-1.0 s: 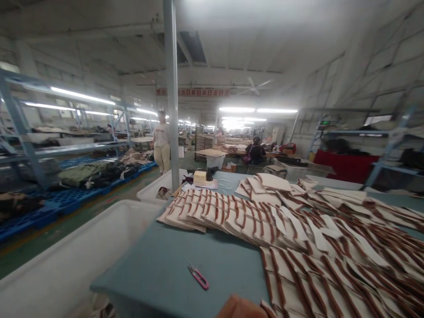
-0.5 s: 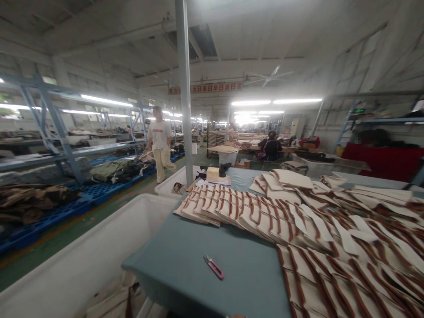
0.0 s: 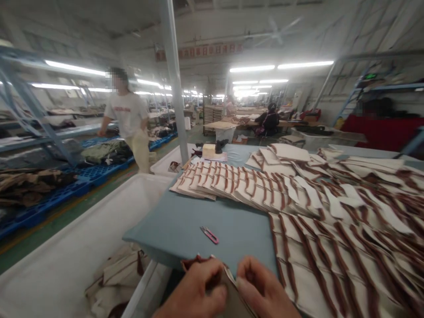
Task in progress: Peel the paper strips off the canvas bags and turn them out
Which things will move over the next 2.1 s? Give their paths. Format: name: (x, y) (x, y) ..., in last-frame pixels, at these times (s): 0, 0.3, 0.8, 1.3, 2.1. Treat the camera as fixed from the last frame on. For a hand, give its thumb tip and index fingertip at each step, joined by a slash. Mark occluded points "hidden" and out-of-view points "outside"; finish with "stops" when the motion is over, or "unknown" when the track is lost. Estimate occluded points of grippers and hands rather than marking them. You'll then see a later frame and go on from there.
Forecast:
cream canvas bag with brown lining: (229, 296) outside outside outside outside
left hand: (224, 288)/(218, 294) (215, 283)/(214, 293) (225, 288)/(219, 313) (233, 288)/(223, 310) (217, 290)/(213, 316)
right hand: (228, 273)/(239, 287) (218, 282)/(231, 281) (222, 289)/(233, 298) (230, 287)/(239, 306) (215, 302)/outside

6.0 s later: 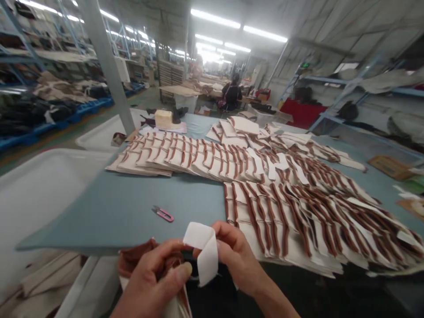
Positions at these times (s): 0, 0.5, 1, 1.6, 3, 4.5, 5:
cream canvas bag with brown lining: (159, 287) outside outside outside outside hidden (158, 300)
white paper strip: (204, 249) (198, 270) (201, 269) (205, 305) (198, 310) (179, 289) (175, 292)
left hand: (191, 262)/(191, 256) (195, 269)/(190, 287) (194, 268)/(188, 290) (192, 296)/(199, 315) (181, 298)/(179, 286) unknown
right hand: (203, 241)/(210, 250) (219, 242)/(200, 262) (200, 261)/(200, 271) (203, 266)/(196, 317) (186, 315)/outside (174, 284)/(181, 308) (175, 295)/outside

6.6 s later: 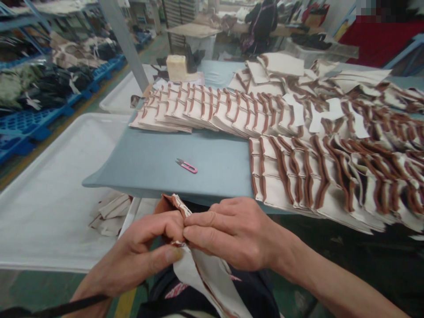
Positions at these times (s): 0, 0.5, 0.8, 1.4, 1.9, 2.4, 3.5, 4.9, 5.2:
cream canvas bag with brown lining: (213, 276) (206, 267) (202, 272) (196, 271) (189, 265) (197, 256) (197, 249) (195, 260) (203, 255)
white paper strip: (189, 272) (190, 268) (184, 273) (177, 272) (170, 279) (180, 268) (183, 272) (180, 287) (186, 282)
left hand: (186, 245)/(171, 260) (184, 235)/(172, 246) (186, 234)/(169, 243) (184, 223)/(178, 244) (171, 228)/(165, 249) (174, 221)/(170, 238) (174, 230)/(188, 230) (191, 232)/(165, 254) (193, 228)/(173, 257)
right hand: (192, 239)/(189, 242) (201, 220)/(197, 236) (198, 220)/(203, 234) (189, 213)/(195, 228) (160, 250)/(178, 229) (178, 230)/(191, 227) (183, 230)/(190, 235) (191, 240)/(197, 252) (200, 240)/(202, 252)

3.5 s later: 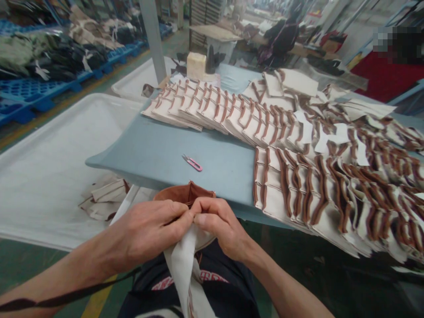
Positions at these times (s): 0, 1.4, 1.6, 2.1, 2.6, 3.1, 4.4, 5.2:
cream canvas bag with brown lining: (199, 243) (201, 252) (209, 248) (213, 247) (203, 260) (198, 251) (178, 256) (230, 262)
white paper strip: (182, 263) (185, 276) (191, 272) (192, 260) (175, 281) outside hidden hidden
left hand: (177, 221)/(191, 223) (200, 225)/(171, 242) (202, 222)/(179, 246) (206, 213)/(180, 234) (189, 240)/(169, 246) (183, 265)/(153, 300) unknown
right hand: (190, 222)/(195, 228) (199, 232)/(204, 245) (207, 234)/(208, 245) (210, 223)/(226, 246) (200, 243)/(199, 253) (189, 300)/(203, 282) (206, 214)/(205, 219) (248, 206)/(245, 215)

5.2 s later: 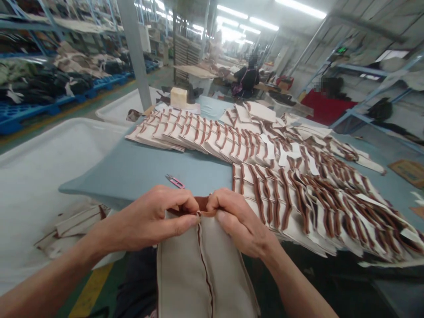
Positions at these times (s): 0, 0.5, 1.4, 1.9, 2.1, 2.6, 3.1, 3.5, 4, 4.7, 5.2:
cream canvas bag with brown lining: (202, 265) (190, 273) (178, 273) (178, 275) (176, 275) (183, 275) (176, 270) (188, 264) (215, 271) (205, 270) (203, 271)
left hand: (193, 215)/(189, 225) (191, 222)/(196, 237) (174, 228)/(184, 239) (181, 224)/(173, 243) (179, 231)/(167, 248) (187, 230)/(169, 253) (171, 228)/(151, 247) (150, 213)/(143, 231) (205, 234)/(190, 239) (187, 223)/(187, 234) (188, 221)/(191, 233)
right hand: (218, 214)/(215, 222) (201, 230)/(210, 230) (185, 231)/(191, 234) (189, 230)/(191, 240) (189, 237)/(188, 243) (193, 239)/(199, 246) (200, 224)/(209, 224) (197, 239)/(208, 238) (198, 238)/(213, 240) (203, 221)/(205, 233) (202, 218)/(204, 232)

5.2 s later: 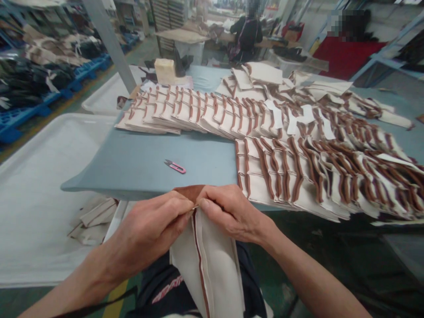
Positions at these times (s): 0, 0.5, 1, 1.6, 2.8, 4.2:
cream canvas bag with brown lining: (207, 256) (198, 248) (195, 249) (196, 258) (188, 257) (189, 258)
left hand: (185, 207)/(190, 220) (180, 213)/(194, 220) (189, 218)/(196, 217) (194, 234)/(178, 249) (200, 216)/(182, 221) (182, 237)/(167, 259)
right hand: (202, 202)/(206, 217) (200, 221)/(206, 222) (201, 217)/(205, 223) (199, 235)/(210, 243) (192, 213)/(207, 219) (207, 234)/(209, 234)

